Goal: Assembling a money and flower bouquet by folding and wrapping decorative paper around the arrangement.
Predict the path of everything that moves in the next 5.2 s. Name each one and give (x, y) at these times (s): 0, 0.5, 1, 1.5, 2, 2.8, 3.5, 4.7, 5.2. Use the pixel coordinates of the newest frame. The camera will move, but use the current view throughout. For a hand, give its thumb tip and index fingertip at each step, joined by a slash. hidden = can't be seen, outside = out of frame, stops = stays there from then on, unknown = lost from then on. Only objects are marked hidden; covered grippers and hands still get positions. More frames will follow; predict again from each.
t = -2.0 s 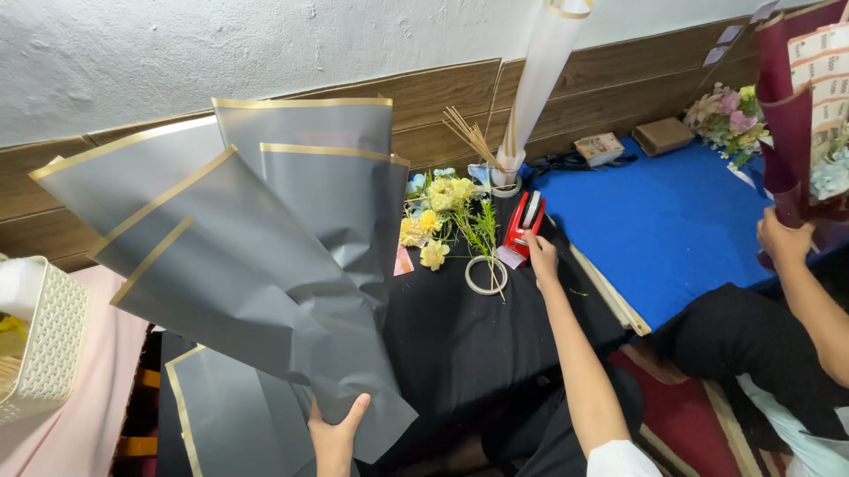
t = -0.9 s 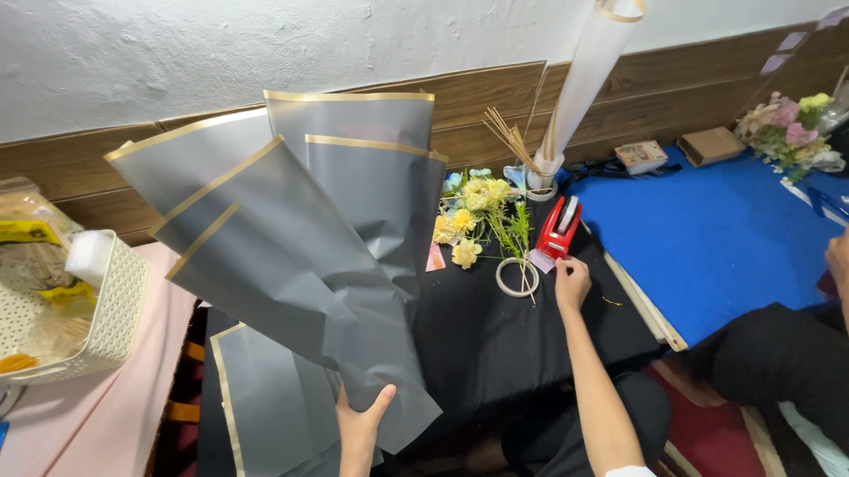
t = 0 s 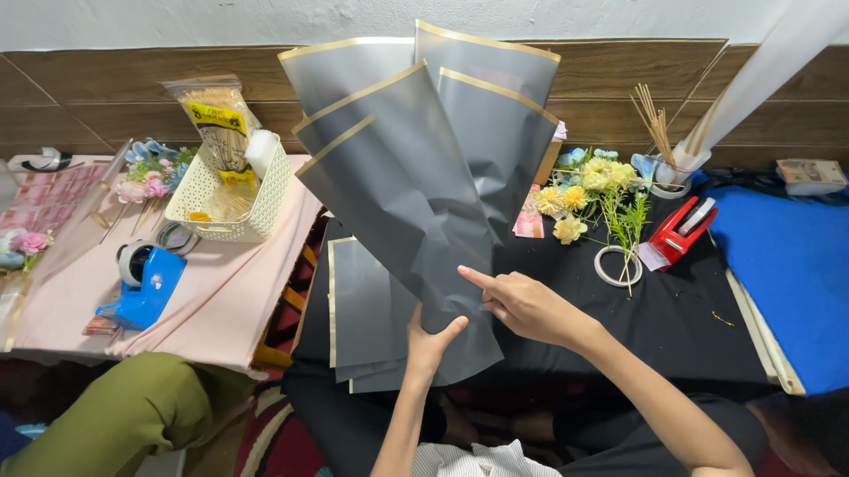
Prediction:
money and flower bouquet in grey wrapping: (427, 186) (425, 185) (435, 184) (443, 187) (450, 182) (425, 155) (488, 182) (466, 176) (469, 164)
left hand: (473, 316)/(438, 286) (477, 315)/(435, 290) (480, 317)/(440, 291) (481, 315)/(452, 293) (487, 313)/(456, 289) (484, 310)/(440, 290) (462, 314)/(423, 282) (459, 305)/(436, 286) (463, 282)/(440, 268)
right hand: (489, 304)/(461, 268) (481, 302)/(447, 268) (484, 301)/(478, 239) (488, 307)/(516, 227) (497, 301)/(537, 230) (477, 317)/(479, 282) (491, 312)/(488, 287) (478, 316)/(482, 287) (472, 306)/(482, 278)

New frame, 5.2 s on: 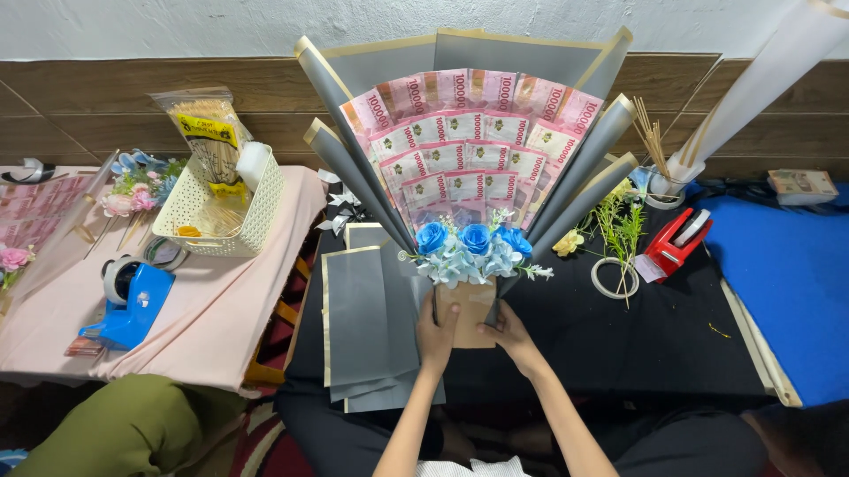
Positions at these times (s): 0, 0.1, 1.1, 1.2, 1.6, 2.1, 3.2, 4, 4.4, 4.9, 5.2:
money and flower bouquet in grey wrapping: (467, 183) (472, 182) (496, 108) (495, 106) (492, 107) (494, 105) (488, 123) stops
grey gold-edged wrapping sheet: (382, 246) (382, 246) (382, 246) (382, 246) (382, 246) (382, 246) (382, 246) (382, 246) (382, 246) (408, 318) (469, 313)
left hand: (461, 300)/(437, 285) (463, 296)/(439, 280) (459, 324)/(451, 305) (458, 324)/(451, 305) (458, 325)/(450, 305) (459, 325)/(451, 305) (451, 327)/(451, 316) (418, 380)/(390, 345) (388, 381)/(388, 347) (380, 378)/(389, 342) (384, 377)/(393, 342)
right hand: (471, 326)/(480, 295) (472, 320)/(480, 292) (492, 230)/(498, 209) (491, 228)/(504, 209) (490, 225)/(506, 210) (488, 221)/(496, 208) (499, 321)/(493, 310) (433, 398)/(440, 407) (419, 385)/(415, 385) (442, 374)/(442, 355) (535, 352)/(535, 336)

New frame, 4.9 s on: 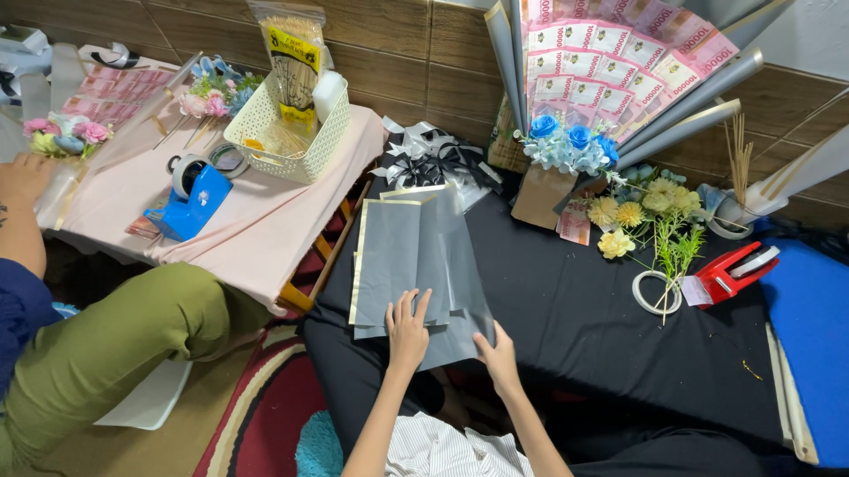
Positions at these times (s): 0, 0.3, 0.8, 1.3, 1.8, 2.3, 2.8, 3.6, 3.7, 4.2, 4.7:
grey gold-edged wrapping sheet: (458, 272) (518, 283) (510, 274) (487, 280) (484, 269) stops
left hand: (413, 323)/(429, 291) (416, 323)/(432, 292) (457, 302)/(444, 285) (479, 323)/(472, 297) (486, 316)/(471, 285) (511, 334)/(507, 313) (517, 342)/(515, 313) (521, 342)/(520, 312) (522, 341)/(522, 312) (528, 343)/(527, 313) (528, 332)/(523, 307)
right hand: (475, 332)/(477, 316) (572, 335)/(573, 320) (570, 335)/(575, 320) (549, 333)/(557, 314) (519, 334)/(515, 315) (529, 330)/(518, 316) (521, 329)/(519, 312) (537, 319)/(528, 302) (536, 319)/(528, 303) (531, 321)/(530, 301) (532, 323)/(534, 295)

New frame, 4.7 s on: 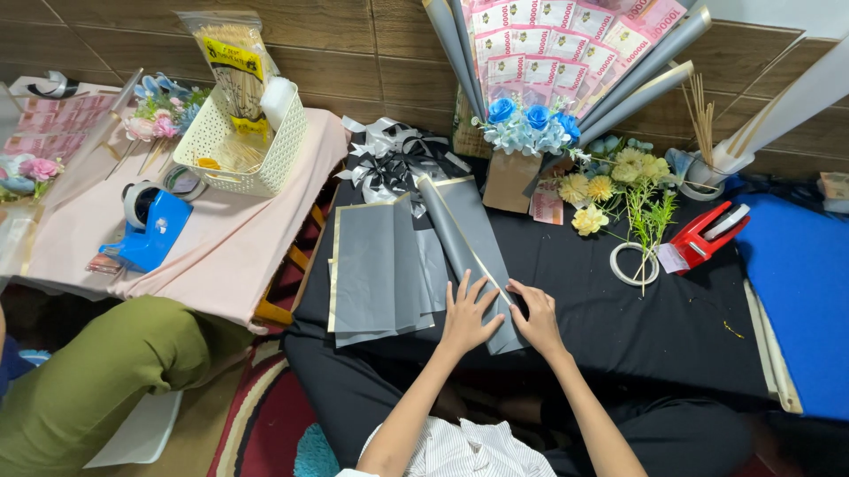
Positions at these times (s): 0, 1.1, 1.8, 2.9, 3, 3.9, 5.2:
left hand: (506, 317)/(499, 292) (497, 309)/(489, 283) (498, 310)/(491, 284) (497, 306)/(487, 277) (497, 306)/(486, 278) (500, 303)/(489, 273) (500, 306)/(487, 268)
right hand: (510, 307)/(509, 279) (509, 306)/(508, 280) (509, 306)/(508, 280) (571, 276)/(565, 262) (642, 272)/(641, 261) (697, 241)/(706, 242) (507, 279)/(486, 241)

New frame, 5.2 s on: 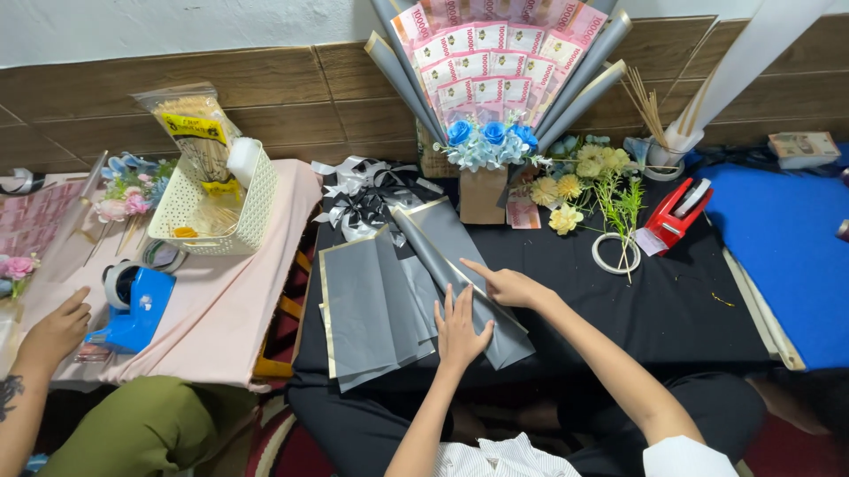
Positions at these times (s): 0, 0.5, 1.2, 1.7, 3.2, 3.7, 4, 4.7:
money and flower bouquet in grey wrapping: (488, 93) (488, 93) (488, 93) (488, 93) (488, 93) (488, 92) (487, 92) (548, 147)
left hand: (492, 322)/(472, 287) (489, 323)/(478, 298) (487, 325)/(480, 298) (486, 325)/(480, 302) (460, 308)/(445, 292) (468, 305)/(447, 287) (471, 304)/(448, 286) (476, 302)/(440, 280)
right hand: (493, 295)/(466, 262) (484, 295)/(450, 263) (485, 298)/(471, 245) (480, 292)/(478, 248) (516, 232)/(518, 218) (485, 184)/(492, 171) (486, 184)/(489, 177) (542, 260)/(545, 240)

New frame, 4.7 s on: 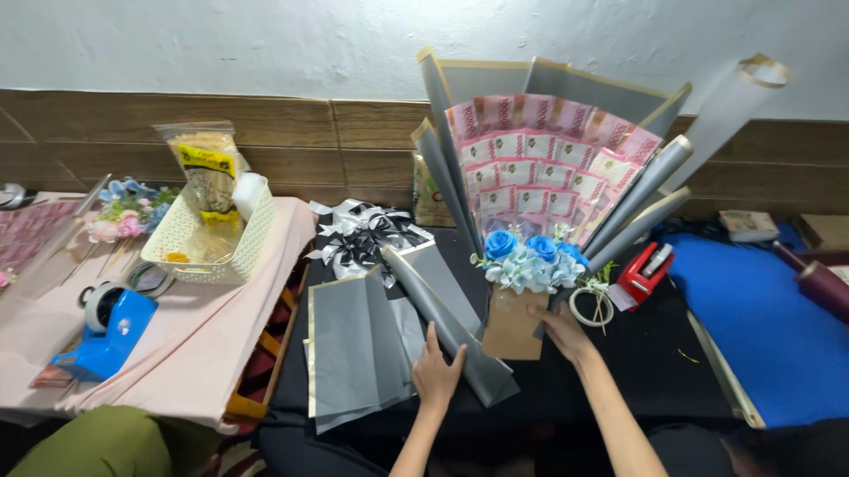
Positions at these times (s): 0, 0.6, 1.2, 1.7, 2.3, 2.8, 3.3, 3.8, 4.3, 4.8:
money and flower bouquet in grey wrapping: (537, 205) (523, 273) (492, 302) (491, 303) (493, 300) (479, 307) (480, 304) (477, 299) stops
grey gold-edged wrapping sheet: (444, 315) (434, 306) (419, 313) (430, 317) (437, 315) (415, 326) stops
left hand: (465, 346)/(431, 323) (448, 350)/(438, 343) (451, 357)/(429, 351) (457, 371)/(439, 361) (459, 376)/(448, 375) (444, 381)/(427, 371) (442, 382)/(423, 370) (443, 382)/(424, 365) (442, 381)/(427, 363) (440, 385)/(434, 373)
right hand: (529, 308)/(532, 289) (504, 357)/(522, 348) (484, 375)/(505, 372) (490, 373)/(513, 375) (487, 367)/(507, 369) (479, 374)/(495, 374) (480, 373)/(507, 372) (489, 383)/(514, 367) (489, 384)/(511, 372) (488, 379)/(507, 370)

